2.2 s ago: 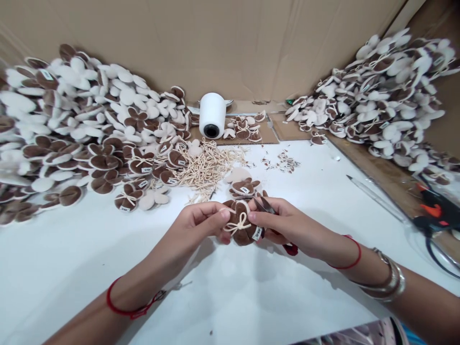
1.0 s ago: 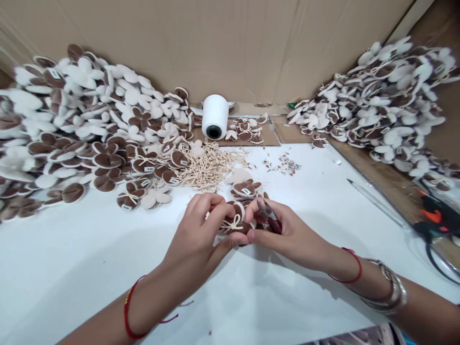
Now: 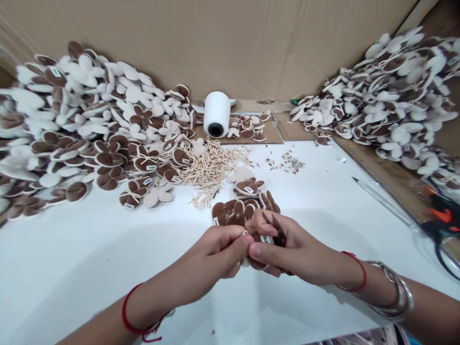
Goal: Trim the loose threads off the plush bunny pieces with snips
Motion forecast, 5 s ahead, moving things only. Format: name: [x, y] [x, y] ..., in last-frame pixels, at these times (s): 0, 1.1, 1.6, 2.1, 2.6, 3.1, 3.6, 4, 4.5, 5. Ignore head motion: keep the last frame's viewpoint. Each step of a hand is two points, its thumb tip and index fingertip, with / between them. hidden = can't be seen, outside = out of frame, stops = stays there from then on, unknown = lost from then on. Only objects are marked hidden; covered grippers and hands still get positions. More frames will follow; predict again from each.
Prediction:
red-handled thread snips: [279, 235] [316, 265] [299, 231] [289, 210] [282, 196] [276, 220] [279, 223] [286, 224] [269, 238] [263, 242]
brown and white plush bunny: [257, 249] [281, 298] [266, 242] [258, 212] [253, 193] [244, 221] [242, 221] [234, 217] [233, 231] [234, 237]
cream string bow: [245, 235] [253, 294] [177, 223] [137, 185] hidden hidden hidden hidden hidden hidden
left hand: [260, 240]/[252, 269] [293, 321]/[225, 318] unknown
right hand: [249, 257]/[275, 242] outside/[304, 274] unknown

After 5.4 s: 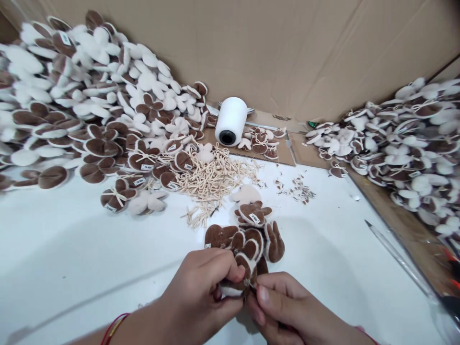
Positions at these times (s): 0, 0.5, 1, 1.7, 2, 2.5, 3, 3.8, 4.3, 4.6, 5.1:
red-handled thread snips: [259, 295] [258, 294] [256, 293] [272, 299] [290, 269] [288, 277] [291, 265] [289, 278] [295, 287] [281, 326] [278, 323]
brown and white plush bunny: [236, 283] [236, 285] [235, 286] [234, 282] [241, 275] [250, 269] [254, 268] [252, 277] [242, 283] [240, 279] [239, 279]
left hand: [240, 287]/[226, 296] [239, 286]/[228, 298] [236, 284]/[227, 298] [237, 283]/[228, 292] [248, 289]/[251, 263] [249, 275]/[249, 251] [255, 276]/[247, 242] [258, 303]/[261, 265] [240, 285]/[245, 286] [240, 274]/[243, 277] [240, 275]/[243, 278]
right hand: [257, 286]/[259, 324] [256, 285]/[260, 328] [256, 286]/[263, 329] [270, 292]/[274, 331] [268, 281]/[265, 273] [253, 280]/[264, 288] [256, 267]/[264, 267] [261, 291]/[257, 284] [282, 295]/[272, 300] [262, 286]/outside [262, 282]/[265, 340]

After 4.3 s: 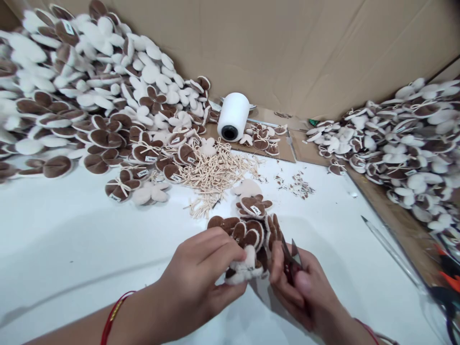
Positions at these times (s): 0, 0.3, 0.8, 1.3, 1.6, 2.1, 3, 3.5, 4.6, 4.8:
red-handled thread snips: [293, 270] [279, 305] [277, 302] [274, 299] [275, 297] [273, 295] [285, 297] [276, 299] [288, 261] [287, 261]
brown and white plush bunny: [243, 267] [241, 264] [240, 265] [241, 267] [242, 267] [242, 267] [240, 257] [242, 267] [248, 266] [249, 256]
left hand: [241, 270]/[246, 270] [241, 261]/[244, 262] [240, 261]/[244, 263] [248, 266]/[244, 273] [245, 265]/[242, 275] [245, 268]/[241, 275] [236, 255]/[236, 264] [243, 265]/[234, 288] [253, 274]/[249, 265] [257, 276]/[255, 258]
right hand: [281, 276]/[271, 284] [262, 269]/[272, 329] [262, 265]/[264, 318] [260, 269]/[266, 311] [263, 265]/[272, 308] [257, 262]/[268, 304] [270, 259]/[271, 309] [264, 261]/[269, 314] [258, 265]/[257, 254] [253, 266]/[260, 264]

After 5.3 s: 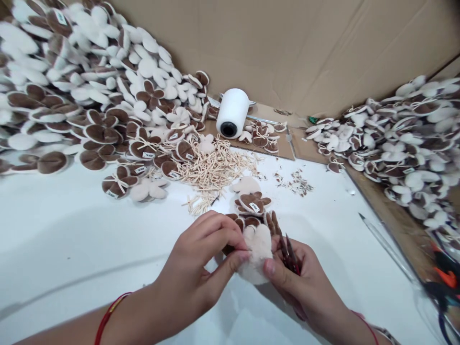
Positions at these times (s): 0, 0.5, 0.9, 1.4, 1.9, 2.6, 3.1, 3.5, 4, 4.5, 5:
red-handled thread snips: [289, 258] [286, 253] [284, 264] [283, 262] [298, 261] [296, 266] [284, 260] [292, 265] [292, 257] [296, 263] [293, 259]
brown and white plush bunny: [256, 254] [255, 256] [254, 254] [254, 260] [269, 240] [268, 252] [253, 247] [258, 256] [261, 251] [269, 244] [262, 253]
left hand: [240, 247]/[245, 258] [260, 250]/[240, 272] [260, 256]/[244, 271] [258, 251]/[238, 272] [260, 271]/[237, 291] [259, 275]/[255, 267] [237, 247]/[241, 255] [239, 258]/[236, 274] [237, 255]/[229, 266] outside/[253, 336] [244, 257]/[249, 258]
right hand: [261, 262]/[269, 269] [259, 253]/[262, 254] [244, 280]/[255, 269] [253, 266]/[259, 277] [276, 237]/[289, 254] [276, 243]/[284, 258] [258, 261]/[257, 259] [249, 273]/[252, 259] [265, 244]/[259, 252] [275, 236]/[269, 235] [266, 247]/[260, 245]

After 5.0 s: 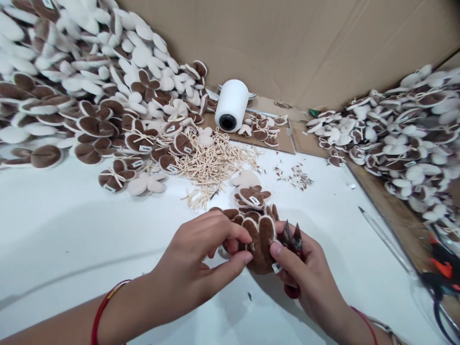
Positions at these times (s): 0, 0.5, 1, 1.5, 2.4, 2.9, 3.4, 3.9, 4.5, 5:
red-handled thread snips: [293, 251] [288, 254] [292, 261] [293, 257] [293, 262] [290, 260] [292, 258] [301, 250] [299, 267] [296, 333]
brown and white plush bunny: [261, 245] [257, 251] [268, 239] [267, 262] [255, 238] [259, 238] [258, 246] [248, 224] [247, 219] [245, 216]
left hand: [243, 250]/[248, 250] [237, 246]/[239, 264] [261, 285]/[221, 297] [242, 259]/[236, 278] [243, 225]/[233, 248] [247, 234]/[235, 249] [248, 241]/[233, 261] [242, 221]/[231, 246] [239, 217]/[230, 239] [240, 218]/[229, 230]
right hand: [266, 240]/[260, 238] [262, 244]/[255, 251] [273, 233]/[267, 241] [259, 267]/[258, 255] [279, 225]/[268, 239] [262, 241]/[273, 261] [260, 243]/[277, 258] [265, 240]/[270, 244] [272, 257]/[270, 279] outside/[240, 339]

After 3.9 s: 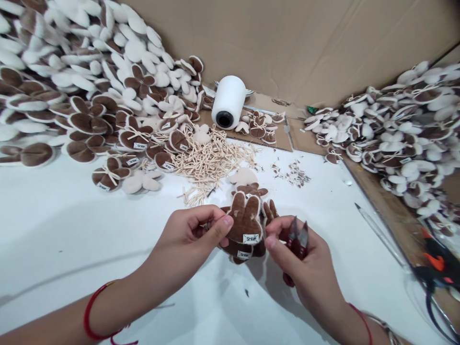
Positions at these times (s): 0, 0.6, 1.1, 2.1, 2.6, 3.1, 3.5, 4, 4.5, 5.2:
red-handled thread snips: [296, 246] [294, 263] [290, 328] [347, 162] [351, 171] [286, 240] [270, 271] [284, 263] [283, 290] [306, 310]
brown and white plush bunny: [244, 220] [242, 216] [241, 213] [226, 205] [228, 209] stops
brown and white plush bunny: [332, 157] [332, 157] [332, 157] [338, 150] [344, 154] [245, 242] [248, 287] [260, 299] hidden hidden
cream string bow: hidden hidden hidden hidden hidden [247, 221] [244, 252] [246, 256] [245, 247] [195, 175]
left hand: [237, 218]/[227, 243] [235, 214]/[225, 236] [236, 215]/[225, 227] [209, 189]/[203, 215] [209, 185]/[201, 212] [231, 247]/[232, 213] [245, 260]/[238, 275] [265, 268]/[266, 302] [260, 257]/[242, 277] [197, 170]/[204, 187]
right hand: [261, 237]/[266, 241] [267, 254]/[265, 275] outside/[235, 335] [329, 144]/[330, 143] [338, 143]/[338, 142] [249, 233]/[267, 228] [230, 299]/[258, 274] [248, 287]/[271, 264] [254, 274]/[268, 250] [306, 304]/[286, 265]

